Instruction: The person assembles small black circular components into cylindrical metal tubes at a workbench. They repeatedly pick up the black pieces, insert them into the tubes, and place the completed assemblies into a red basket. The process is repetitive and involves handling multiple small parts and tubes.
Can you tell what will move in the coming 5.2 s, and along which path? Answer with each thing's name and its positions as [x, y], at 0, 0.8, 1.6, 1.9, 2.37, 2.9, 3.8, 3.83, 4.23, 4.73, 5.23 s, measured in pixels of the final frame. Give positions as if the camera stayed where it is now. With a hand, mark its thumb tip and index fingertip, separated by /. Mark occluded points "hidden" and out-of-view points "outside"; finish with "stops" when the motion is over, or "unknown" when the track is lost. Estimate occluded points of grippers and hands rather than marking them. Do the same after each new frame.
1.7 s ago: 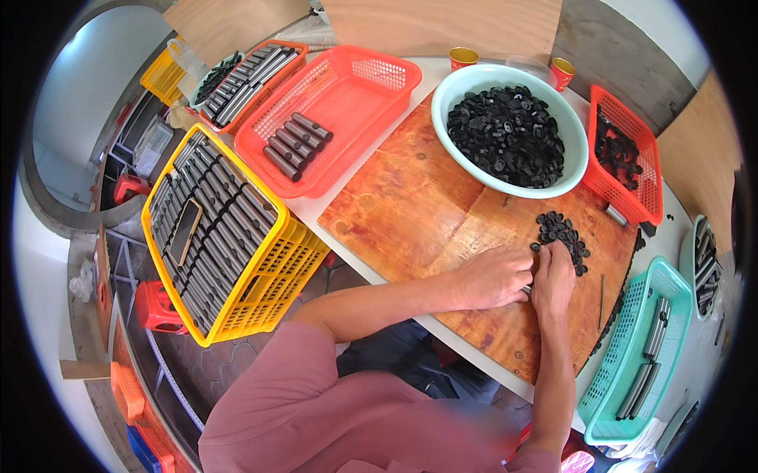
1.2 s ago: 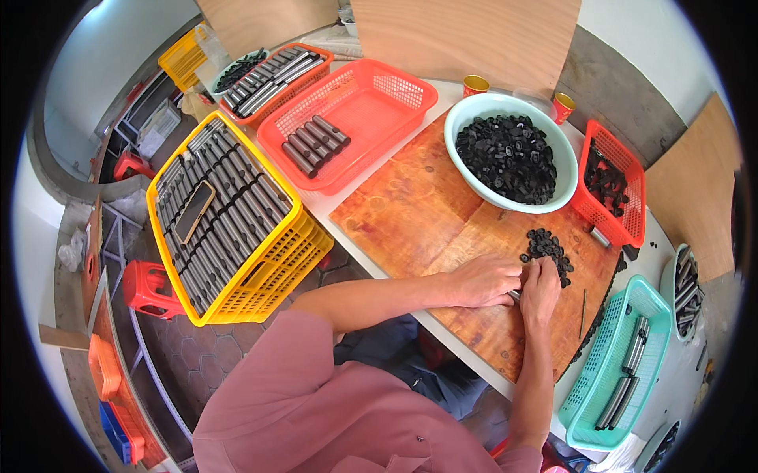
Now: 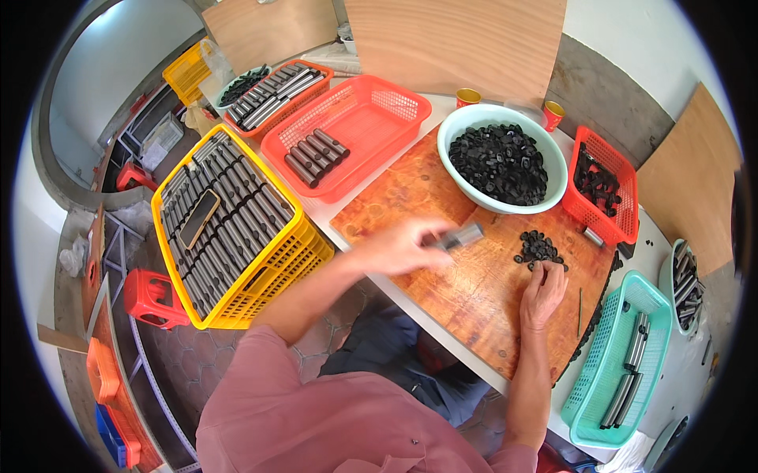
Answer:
metal tube with black end: [452, 240] [354, 133] [344, 142] stops
left hand: [453, 256]/[463, 231] [346, 130]/[358, 131] [324, 134]/[341, 132] [322, 134]/[341, 129] [325, 136]/[343, 131] [322, 137]/[342, 131] [325, 136]/[343, 130] [325, 136]/[344, 130] [326, 134]/[345, 130] [354, 102]/[359, 92] [507, 248]/[507, 242]
right hand: [541, 264]/[541, 268] [538, 267]/[540, 274] [536, 264]/[539, 272] [537, 264]/[539, 272] [537, 264]/[540, 271] [537, 264]/[539, 271] [536, 263]/[539, 271] [536, 264]/[539, 271] [536, 263]/[538, 270] [527, 264]/[531, 269] [549, 284]/[559, 276]

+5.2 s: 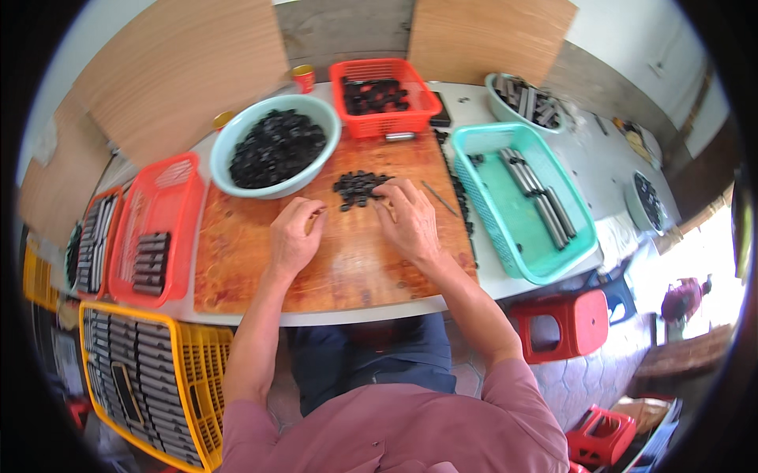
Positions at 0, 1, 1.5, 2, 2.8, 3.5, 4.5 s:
metal tube with black end: [550, 222] [546, 211] [458, 156] [373, 207] [364, 207] [371, 214] [371, 218]
thin metal rod tool: [439, 197] [439, 197] [439, 197] [439, 197] [438, 195] [427, 187] [396, 197]
left hand: [324, 211]/[320, 206] [334, 208]/[331, 204] [342, 209]/[342, 201] [367, 200]/[375, 188] [360, 197]/[367, 190] [366, 201]/[376, 195] [367, 199]/[380, 195]
right hand: [383, 204]/[384, 191] [517, 187]/[522, 181] [464, 184]/[452, 186] [377, 230]/[374, 228] [439, 193]/[442, 193] [429, 189]/[429, 179] [399, 198]/[394, 191]

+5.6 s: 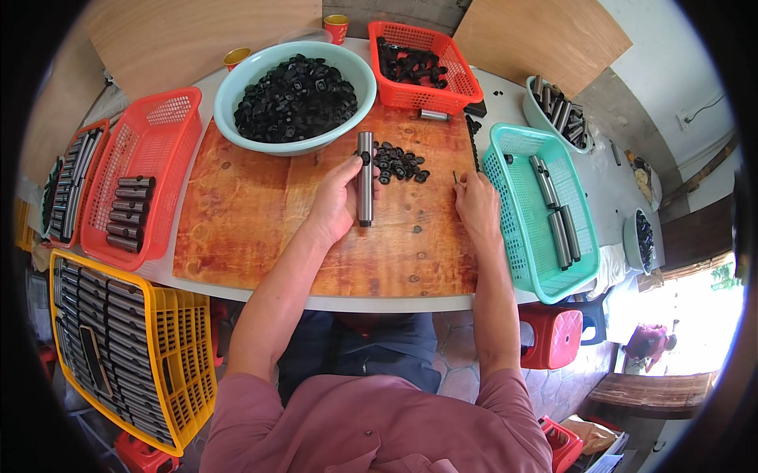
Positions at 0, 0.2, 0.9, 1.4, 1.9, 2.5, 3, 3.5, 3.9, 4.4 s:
metal tube with black end: [365, 179] [363, 180] [377, 178] [382, 182] [384, 180] [378, 188] [381, 191] [387, 196] [386, 199] [377, 204]
small black round cap: hidden hidden hidden hidden hidden [400, 193] [407, 177] [396, 179] [394, 181] [385, 187]
left hand: [358, 156]/[373, 158] [358, 159]/[371, 158] [371, 156]/[384, 156] [380, 162]/[392, 163] [380, 160]/[392, 164] [372, 169]/[386, 164] [375, 172]/[391, 166] [386, 178]/[398, 167] [389, 178]/[398, 170] [380, 175]/[396, 184]
right hand: [460, 182]/[466, 178] [433, 176]/[438, 169] [408, 192]/[406, 183] [412, 196]/[410, 183] [407, 197]/[406, 185] [405, 199]/[406, 186] [411, 189]/[414, 173] [400, 190]/[405, 174] [399, 189]/[401, 176] [399, 185]/[404, 167]

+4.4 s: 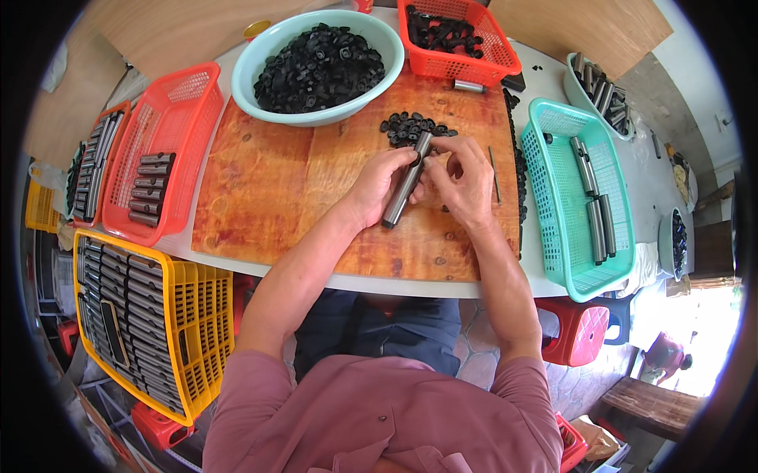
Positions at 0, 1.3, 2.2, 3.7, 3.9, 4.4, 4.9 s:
metal tube with black end: [407, 180] [396, 173] [415, 189] [412, 214] [410, 212] [375, 195] [157, 131]
left hand: [411, 149]/[428, 159] [392, 148]/[400, 155] [404, 201]/[408, 184] [416, 222]/[406, 213] [415, 224]/[405, 214] [389, 209]/[378, 181] [158, 138]/[163, 120]
right hand: [432, 160]/[437, 141] [417, 139]/[419, 123] [431, 185]/[428, 173] [411, 159]/[422, 167] [406, 157]/[418, 167] [446, 132]/[438, 156] [437, 136]/[433, 159]

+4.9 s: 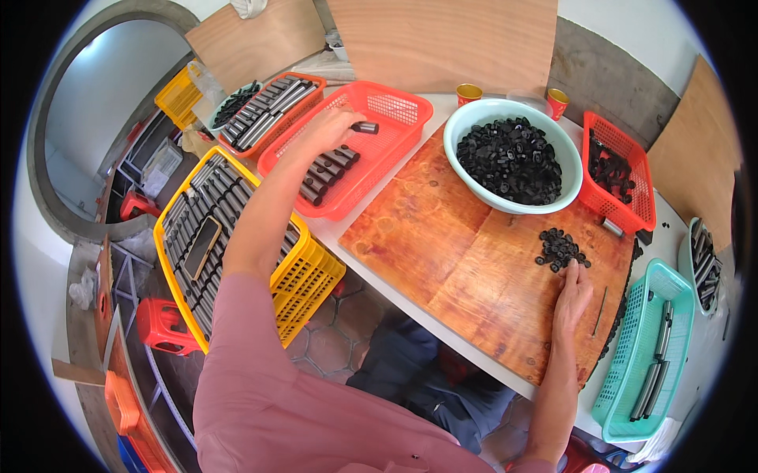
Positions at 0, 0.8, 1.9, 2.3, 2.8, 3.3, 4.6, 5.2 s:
metal tube with black end: [355, 127] [350, 147] [347, 145] stops
metal tube with black end: [643, 393] [643, 393] [643, 393] [643, 393] [651, 392] [644, 391] [541, 276] [529, 261]
left hand: [350, 132]/[362, 120] [331, 145]/[351, 140] [327, 144]/[347, 139] [388, 121]/[400, 109] [539, 260]/[549, 253] [546, 266]/[551, 262] [544, 271]/[555, 266] [536, 249]/[545, 247]
right hand: [574, 260]/[562, 277] [572, 263]/[569, 286] [571, 259]/[564, 273] [564, 259]/[566, 262] [658, 352]/[662, 350] [644, 396]/[651, 392] [543, 279]/[536, 268] [570, 279]/[573, 276]

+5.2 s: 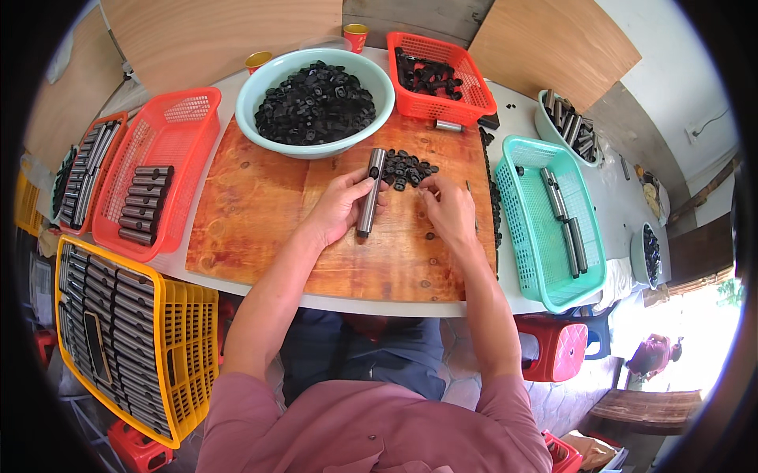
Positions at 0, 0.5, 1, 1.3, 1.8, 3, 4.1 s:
metal tube with black end: [371, 194] [374, 196] [374, 196] [375, 196] [377, 199] [376, 216] [379, 212]
left hand: [371, 179]/[381, 173] [374, 189]/[382, 170] [375, 187]/[384, 172] [377, 186]/[386, 174] [376, 185]/[387, 177] [384, 193]/[400, 197] [389, 203]/[395, 207]
right hand: [423, 191]/[426, 187] [402, 192]/[405, 188] [402, 197]/[403, 190] [403, 200]/[406, 188] [407, 190]/[413, 177] [401, 195]/[411, 171] [408, 184]/[407, 171]

